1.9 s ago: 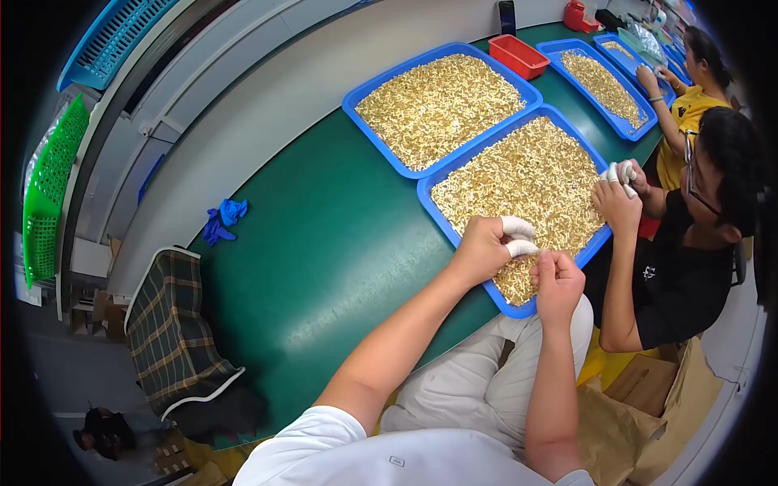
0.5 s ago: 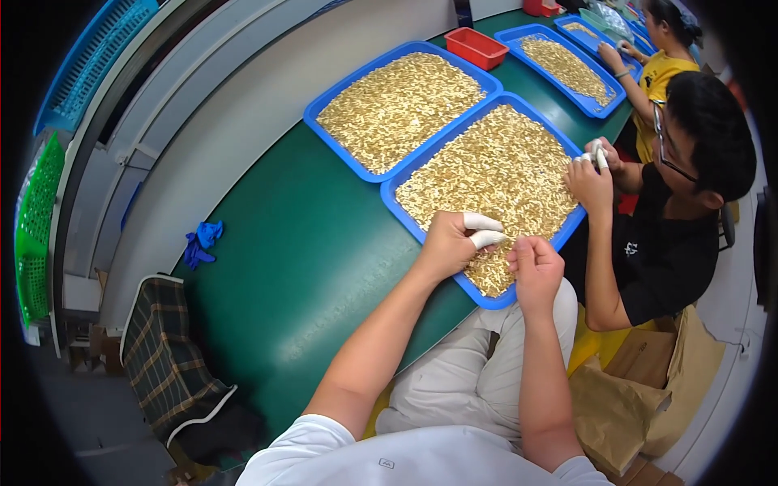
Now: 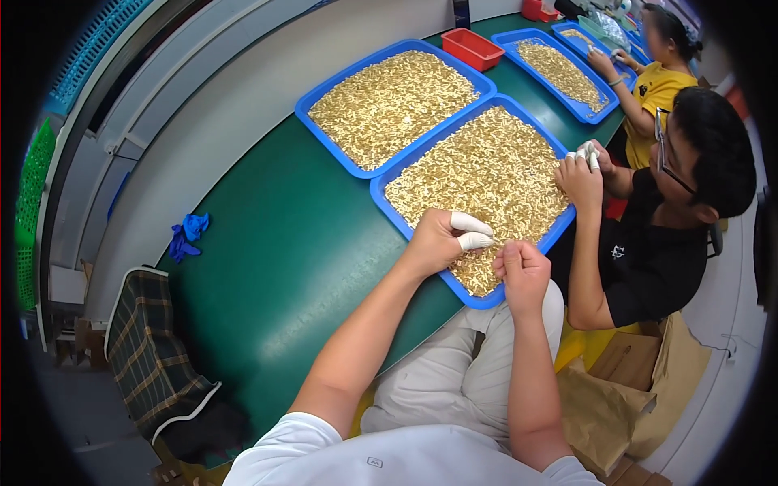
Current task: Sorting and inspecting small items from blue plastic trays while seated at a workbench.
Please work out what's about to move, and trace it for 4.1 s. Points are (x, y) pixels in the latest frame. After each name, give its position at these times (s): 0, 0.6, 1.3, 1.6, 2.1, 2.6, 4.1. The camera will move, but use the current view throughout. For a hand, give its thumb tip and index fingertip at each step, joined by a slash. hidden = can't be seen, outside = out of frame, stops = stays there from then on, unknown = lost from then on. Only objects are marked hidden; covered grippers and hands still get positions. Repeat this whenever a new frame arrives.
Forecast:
thin metal pin: (500, 243) (498, 243) (454, 100) (526, 207) (513, 240) (513, 242) (505, 242)
left hand: (487, 239)/(489, 231) (491, 243)/(492, 229) (490, 222)/(495, 218) (499, 256)/(505, 226) (485, 232)/(485, 225) (490, 234)/(493, 229) (468, 224)/(469, 208)
right hand: (507, 240)/(498, 250) (504, 239)/(496, 246) (459, 96)/(468, 114) (533, 204)/(525, 213) (523, 240)/(514, 246) (525, 241)/(517, 248) (516, 242)/(506, 250)

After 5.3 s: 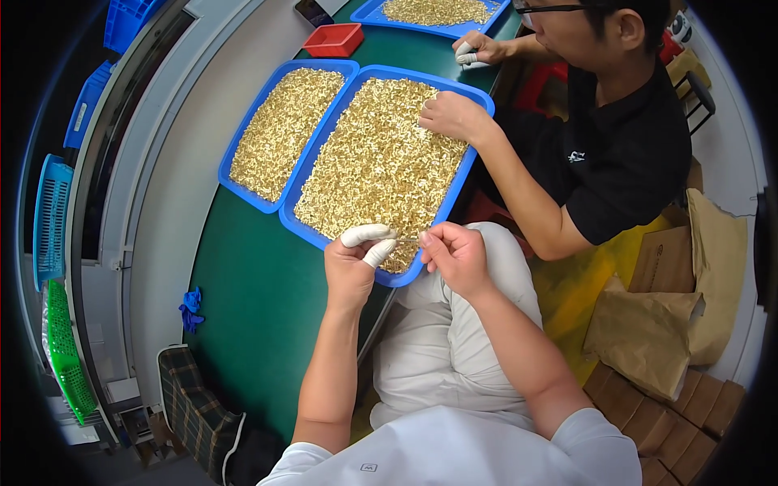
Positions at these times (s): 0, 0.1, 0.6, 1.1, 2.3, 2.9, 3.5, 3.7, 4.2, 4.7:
left hand: (390, 242)/(384, 227) (391, 241)/(385, 227) (399, 245)/(388, 223) (395, 237)/(385, 217) (385, 221)/(389, 212) (388, 232)/(383, 224) (401, 235)/(399, 228) (405, 239)/(402, 232) (411, 246)/(408, 239) (412, 246)/(410, 237)

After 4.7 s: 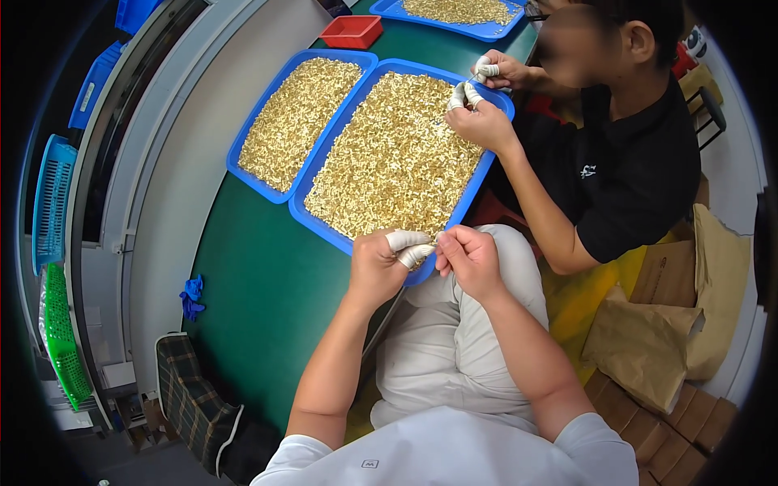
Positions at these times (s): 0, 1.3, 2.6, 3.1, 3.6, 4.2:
thin metal pin: (435, 239) (387, 156) (425, 238) (426, 242) (427, 241) (421, 251)
left hand: (424, 245)/(423, 235) (414, 222)/(409, 209) (402, 242)/(402, 230) (404, 243)/(404, 233) (408, 242)/(408, 231) (401, 248)/(401, 237)
right hand: (442, 234)/(438, 252) (392, 149)/(393, 172) (442, 235)/(436, 248) (440, 240)/(434, 251) (442, 238)/(435, 251) (434, 249)/(431, 251)

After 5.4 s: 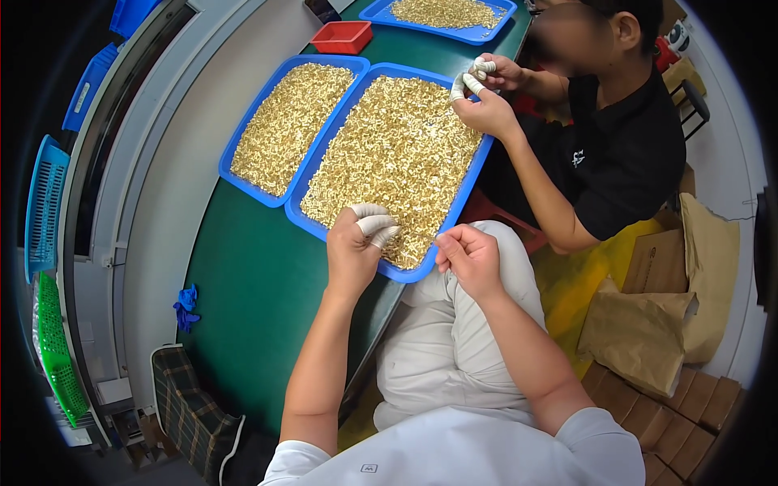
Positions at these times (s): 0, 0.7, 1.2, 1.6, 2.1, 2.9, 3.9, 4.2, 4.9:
left hand: (391, 226)/(392, 218) (408, 244)/(407, 235) (408, 242)/(405, 232) (409, 243)/(408, 232) (407, 246)/(409, 237) (412, 248)/(412, 241) (417, 252)/(409, 258) (416, 252)/(407, 248) (413, 249)/(412, 249)

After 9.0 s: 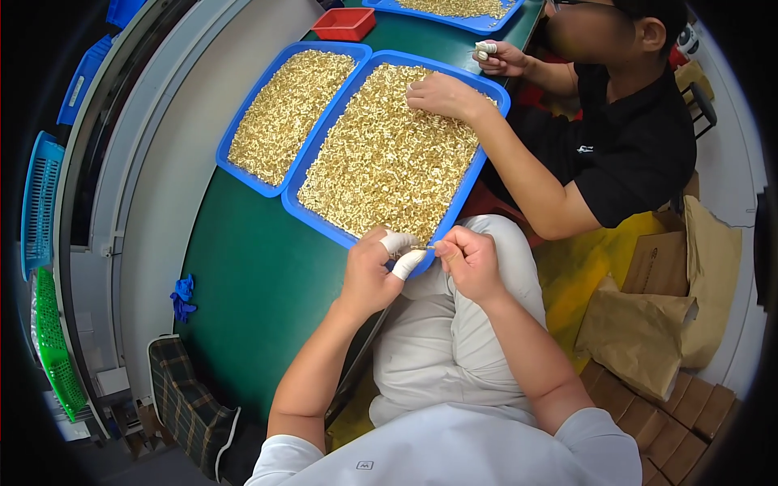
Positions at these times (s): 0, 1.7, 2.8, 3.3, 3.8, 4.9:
thin metal pin: (427, 247) (429, 253) (436, 235) (435, 234) (434, 235) (298, 98)
left hand: (418, 251)/(409, 249) (421, 261)/(418, 254) (391, 214)/(388, 205) (410, 236)/(410, 228) (414, 237)/(415, 229) (402, 226)/(403, 215)
right hand: (438, 240)/(441, 255) (434, 246)/(432, 256) (448, 229)/(442, 241) (450, 228)/(444, 239) (450, 229)/(444, 240) (314, 100)/(326, 106)

